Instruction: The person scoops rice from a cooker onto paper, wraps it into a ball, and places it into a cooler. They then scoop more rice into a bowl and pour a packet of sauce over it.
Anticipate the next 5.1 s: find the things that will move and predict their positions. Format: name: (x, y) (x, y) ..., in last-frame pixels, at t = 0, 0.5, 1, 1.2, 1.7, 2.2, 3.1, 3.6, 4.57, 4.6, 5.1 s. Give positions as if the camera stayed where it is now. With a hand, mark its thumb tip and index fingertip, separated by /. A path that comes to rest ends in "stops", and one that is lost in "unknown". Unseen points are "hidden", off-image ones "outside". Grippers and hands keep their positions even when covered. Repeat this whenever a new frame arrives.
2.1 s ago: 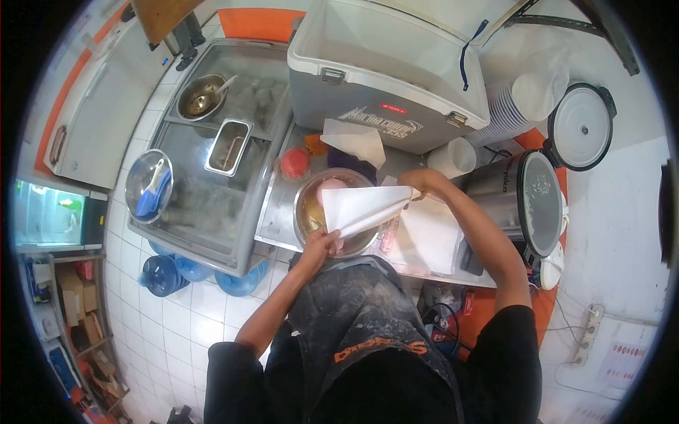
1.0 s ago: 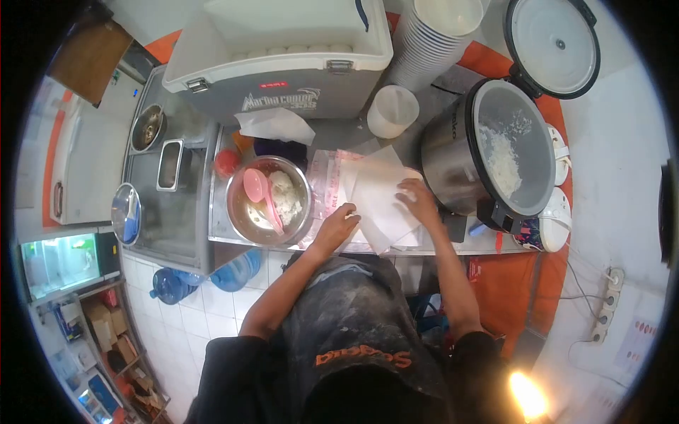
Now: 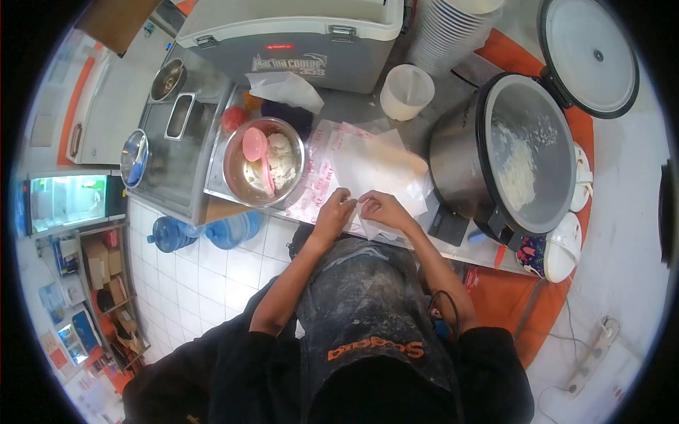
white wrapping paper sheet: (382, 178) (380, 182) (382, 181) (385, 180) (383, 187) (377, 194) (373, 188) (353, 176) (315, 162) stops
left hand: (352, 205)/(354, 199) (350, 226)/(350, 213) (361, 228)/(362, 211) (368, 214)/(353, 195) (340, 172)/(325, 161) (327, 203)/(322, 197) (330, 216)/(328, 204) (268, 213)/(267, 209) (219, 156)/(219, 151) (218, 157)/(218, 153) (205, 157)/(208, 154)
right hand: (362, 213)/(360, 201) (380, 212)/(374, 204) (390, 213)/(389, 209) (391, 212)/(391, 208) (389, 212)/(389, 207) (409, 223)/(413, 218) (417, 191)/(428, 180) (317, 174)/(317, 166) (245, 162)/(256, 158) (245, 162)/(256, 159) (247, 177)/(260, 176)

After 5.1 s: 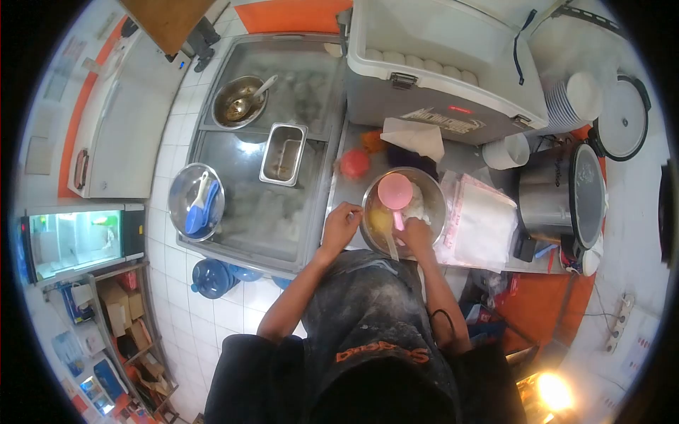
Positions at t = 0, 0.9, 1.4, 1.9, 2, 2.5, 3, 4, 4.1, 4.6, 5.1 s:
pink plastic rice mold scoop: (396, 198) (342, 201) (343, 197) stops
orange sauce packet: (372, 141) (372, 141) (375, 140) (402, 173) (413, 196) (409, 252) (411, 221) (410, 216) stops
left hand: (360, 212)/(360, 209) (341, 230)/(326, 213) (330, 224)/(321, 210) (406, 192)/(402, 170) (413, 218)/(411, 209) (409, 253)/(404, 254) (417, 216)/(415, 221) (415, 202)/(417, 205) (416, 202)/(418, 205) (416, 199)/(420, 203) (413, 198)/(415, 200)
right hand: (397, 230)/(408, 228) (382, 149)/(380, 137) (387, 136)/(388, 131) (434, 155)/(431, 154) (441, 184)/(438, 180) (421, 262)/(417, 253) (430, 219)/(423, 221) (421, 201)/(420, 204) (420, 203)/(419, 204) (422, 195)/(425, 203) (427, 189)/(432, 198)

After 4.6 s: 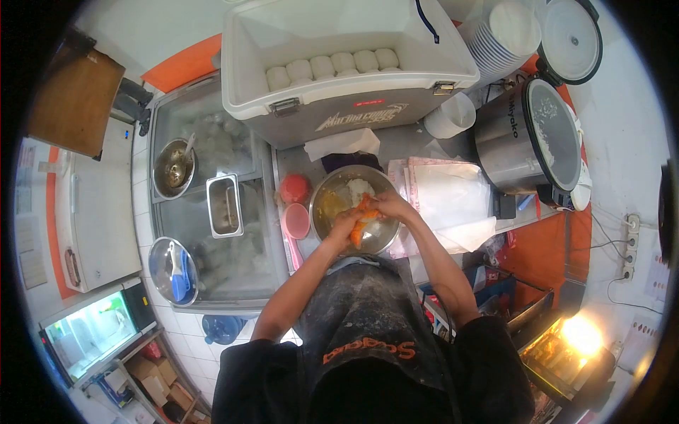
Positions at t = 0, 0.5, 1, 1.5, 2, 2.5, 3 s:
left hand: (361, 207)/(367, 208) (359, 205)/(363, 206) (375, 221)/(374, 220) (379, 228)/(378, 223) (371, 217)/(374, 218) (363, 206)/(368, 210) (360, 201)/(365, 203)
right hand: (365, 201)/(371, 207) (366, 195)/(377, 200) (382, 210)/(383, 214) (385, 214)/(386, 216) (379, 216)/(379, 218) (373, 206)/(372, 209) (367, 202)/(368, 203)

